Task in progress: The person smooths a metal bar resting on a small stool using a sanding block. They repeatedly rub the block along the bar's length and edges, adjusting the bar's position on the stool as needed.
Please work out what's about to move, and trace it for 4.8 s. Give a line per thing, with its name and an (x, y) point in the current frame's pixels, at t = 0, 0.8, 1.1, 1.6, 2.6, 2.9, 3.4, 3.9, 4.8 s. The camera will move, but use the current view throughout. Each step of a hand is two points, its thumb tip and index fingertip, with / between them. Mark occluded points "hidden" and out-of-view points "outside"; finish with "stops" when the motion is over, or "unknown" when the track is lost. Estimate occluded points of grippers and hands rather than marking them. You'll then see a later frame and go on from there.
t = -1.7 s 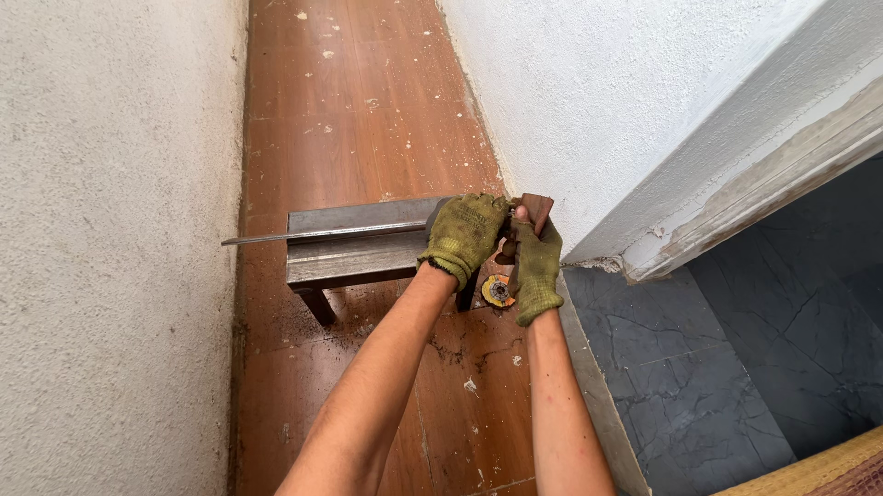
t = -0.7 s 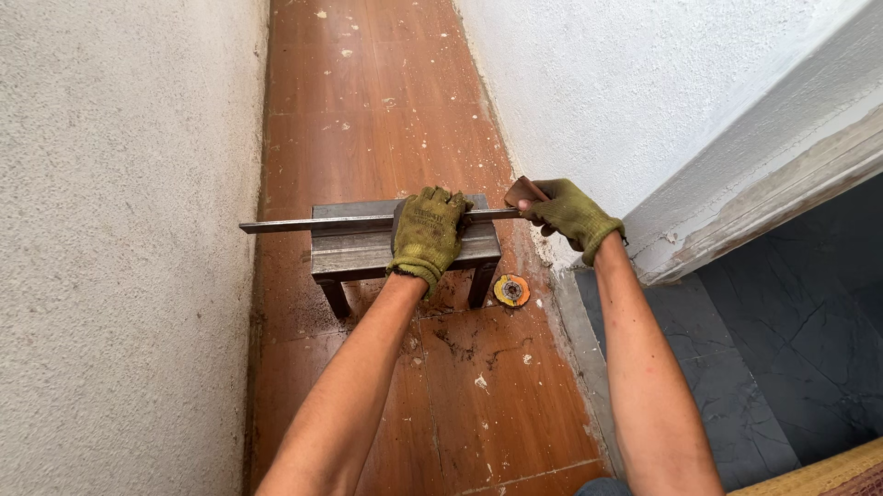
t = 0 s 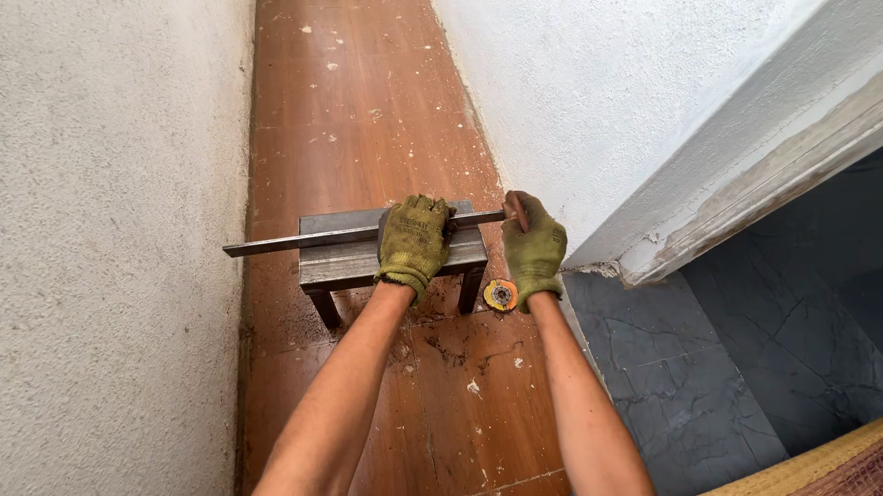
reddish-brown sanding block: (517, 211) (501, 215) (512, 216) (515, 217) (505, 207) (482, 213) (487, 204) (461, 202) (447, 208)
left hand: (446, 236)/(443, 215) (442, 236)/(444, 213) (441, 236)/(443, 214) (446, 240)/(444, 214) (440, 237)/(443, 216) (441, 235)/(439, 214) (409, 236)/(393, 219) stops
right hand: (507, 210)/(513, 195) (499, 216)/(498, 205) (500, 219)/(500, 207) (504, 211)/(506, 209) (493, 212)/(493, 204) (476, 211)/(478, 215) (472, 208)/(479, 202) (452, 212)/(454, 205) (446, 213)/(443, 212)

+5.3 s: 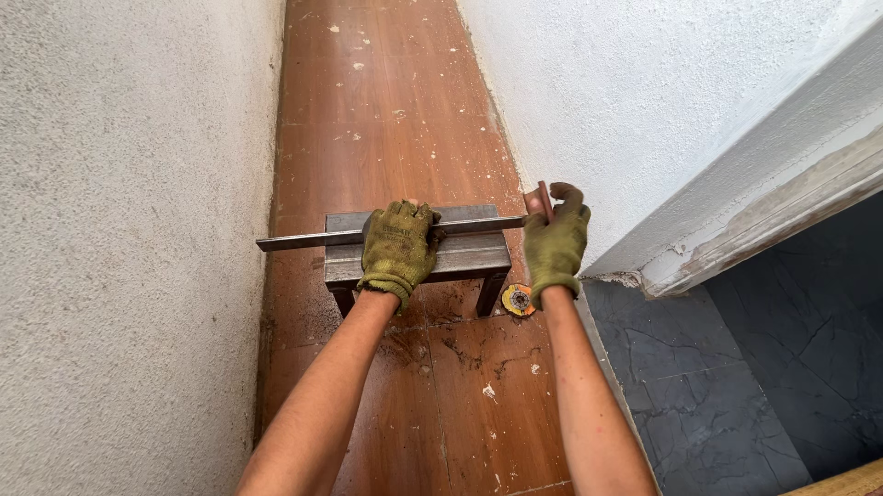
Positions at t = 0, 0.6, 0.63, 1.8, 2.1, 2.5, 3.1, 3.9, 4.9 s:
reddish-brown sanding block: (545, 201) (529, 210) (529, 210) (506, 215) (508, 210) (473, 217) (494, 214) (470, 217) (523, 211)
left hand: (442, 231)/(430, 220) (440, 230)/(432, 219) (440, 231)/(432, 220) (443, 231)/(431, 222) (425, 240)/(429, 218) (427, 242)/(409, 227) stops
right hand: (533, 201)/(547, 186) (531, 218)/(528, 196) (525, 219)/(527, 196) (507, 248)/(503, 224) (507, 228)/(505, 214) (488, 215)/(474, 209) (500, 215)/(492, 207) (487, 212)/(475, 210) (510, 242)/(516, 206)

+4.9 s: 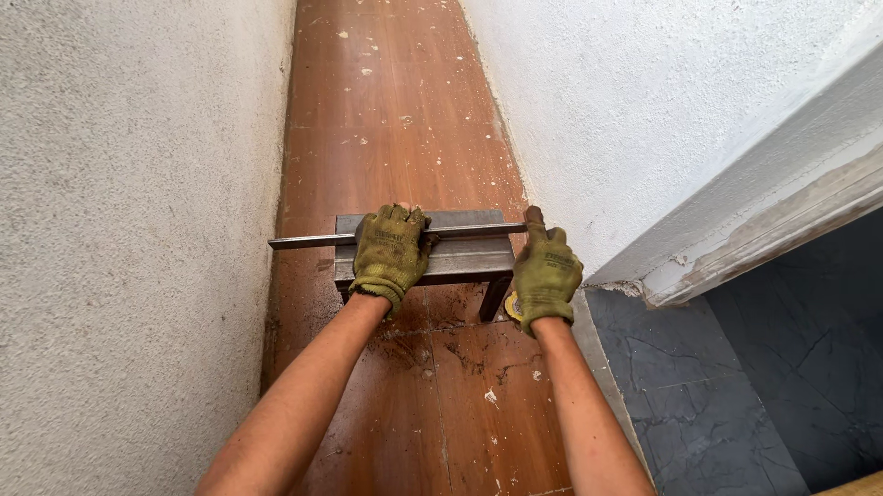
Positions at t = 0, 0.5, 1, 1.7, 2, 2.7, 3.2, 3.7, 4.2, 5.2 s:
reddish-brown sanding block: (533, 218) (514, 226) (512, 223) (487, 222) (494, 220) (495, 227) (485, 227) (518, 218) (486, 225) (484, 226)
right hand: (519, 247)/(526, 213) (506, 237)/(506, 212) (512, 237)/(509, 219) (504, 232)/(491, 215) (504, 229)/(496, 216) (509, 231)/(499, 218) (500, 237)/(490, 215) (528, 227)/(517, 209) (496, 237)/(485, 218) (499, 229)/(485, 213)

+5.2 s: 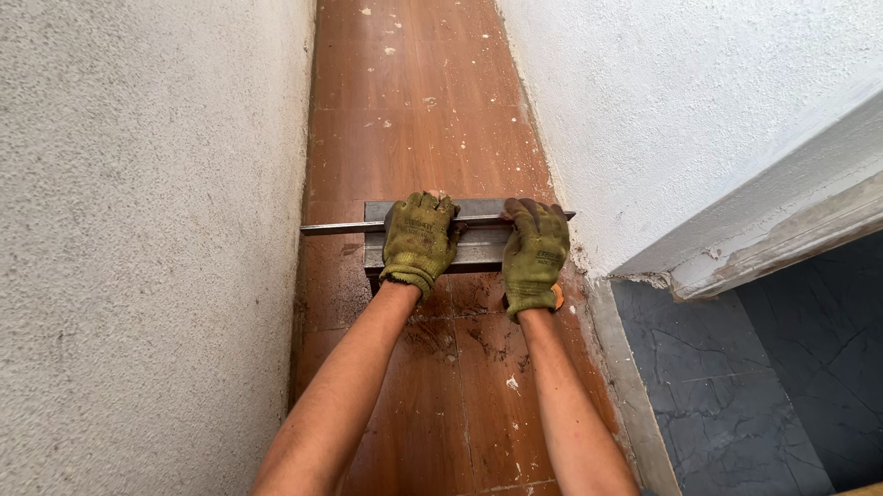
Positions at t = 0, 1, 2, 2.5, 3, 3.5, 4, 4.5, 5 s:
reddish-brown sanding block: (508, 215) (500, 211) (504, 208) (532, 206) (540, 209) (520, 209) (531, 211) (510, 212) (511, 211)
right hand: (522, 219)/(509, 203) (504, 220)/(494, 201) (503, 232)/(508, 194) (538, 236)/(524, 196) (543, 228)/(531, 202) (524, 225)/(526, 201) (527, 227)/(525, 204) (509, 225)/(494, 212) (514, 237)/(514, 205)

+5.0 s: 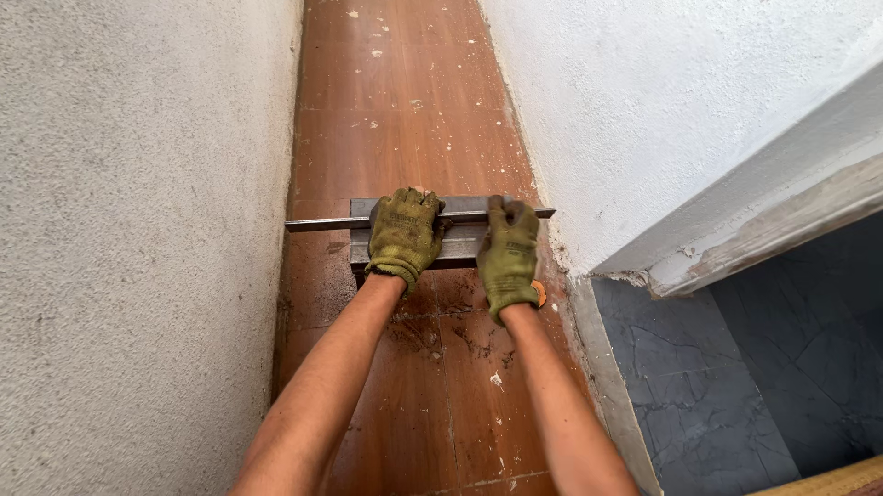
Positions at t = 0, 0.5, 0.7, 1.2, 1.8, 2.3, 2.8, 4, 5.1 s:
reddish-brown sanding block: (495, 207) (493, 210) (495, 201) (493, 204) (465, 207) (468, 208) (467, 208) (439, 208) (696, 347)
left hand: (446, 223)/(436, 211) (444, 225)/(432, 205) (447, 222)/(432, 203) (446, 222)/(432, 211) (442, 222)/(433, 206) (405, 225)/(391, 217) (400, 226)/(390, 213) (386, 227)/(383, 208) (396, 226)/(384, 215)
right hand: (499, 232)/(499, 200) (476, 215)/(475, 188) (488, 219)/(491, 188) (489, 227)/(488, 197) (472, 234)/(465, 197) (469, 230)/(469, 198) (464, 232)/(467, 198) (430, 222)/(444, 213) (505, 234)/(513, 198)

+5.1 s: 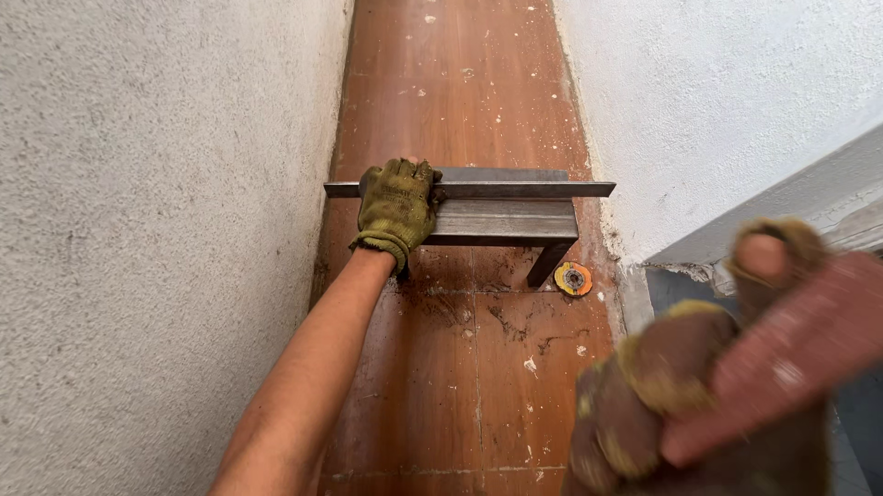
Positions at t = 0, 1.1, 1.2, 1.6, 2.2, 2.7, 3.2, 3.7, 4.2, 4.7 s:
reddish-brown sanding block: (780, 358) (519, 180) (500, 182) (503, 177) (515, 178) (498, 170) (554, 156) (512, 183) (493, 189) (527, 180)
right hand: (558, 210)/(572, 170) (516, 200)/(518, 168) (501, 205)/(501, 167) (506, 200)/(512, 165) (525, 197)/(513, 178) (507, 182)/(497, 163) (552, 160)/(557, 142) (515, 194)/(511, 175) (506, 196)/(501, 177) (532, 182)/(525, 170)

